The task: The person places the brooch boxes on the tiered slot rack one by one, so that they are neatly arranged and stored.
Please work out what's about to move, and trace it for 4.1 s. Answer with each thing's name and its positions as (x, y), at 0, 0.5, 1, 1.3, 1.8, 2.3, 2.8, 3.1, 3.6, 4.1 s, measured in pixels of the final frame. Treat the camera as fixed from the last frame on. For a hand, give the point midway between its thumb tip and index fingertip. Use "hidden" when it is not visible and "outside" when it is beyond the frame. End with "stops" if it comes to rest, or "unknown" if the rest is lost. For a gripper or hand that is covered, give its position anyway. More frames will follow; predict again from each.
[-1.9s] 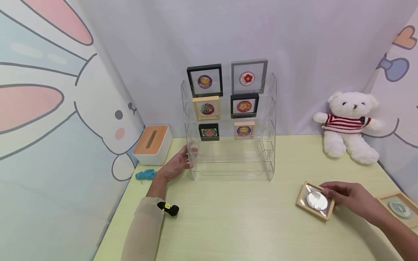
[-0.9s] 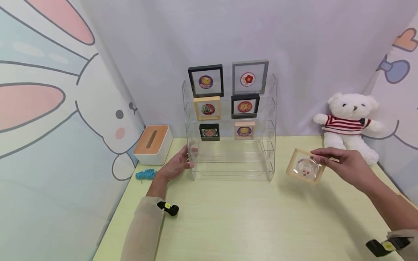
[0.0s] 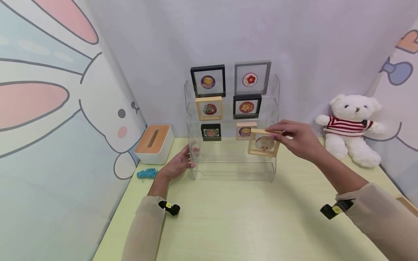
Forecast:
wooden frame box with white brooch: (264, 143) (235, 141) (219, 145) (215, 150) stops
right hand: (271, 135) (237, 135) (219, 140) (216, 145) (214, 147) (218, 148) (236, 146) (250, 148) (280, 149) (316, 155)

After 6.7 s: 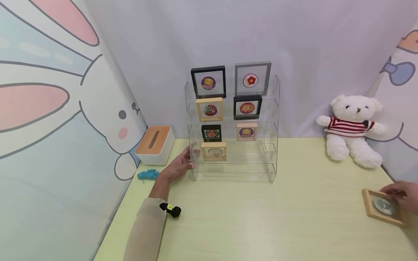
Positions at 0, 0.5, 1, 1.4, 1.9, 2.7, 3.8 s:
wooden frame box with gray-green brooch: hidden hidden (365, 195) (352, 183) (338, 173) (314, 160) hidden

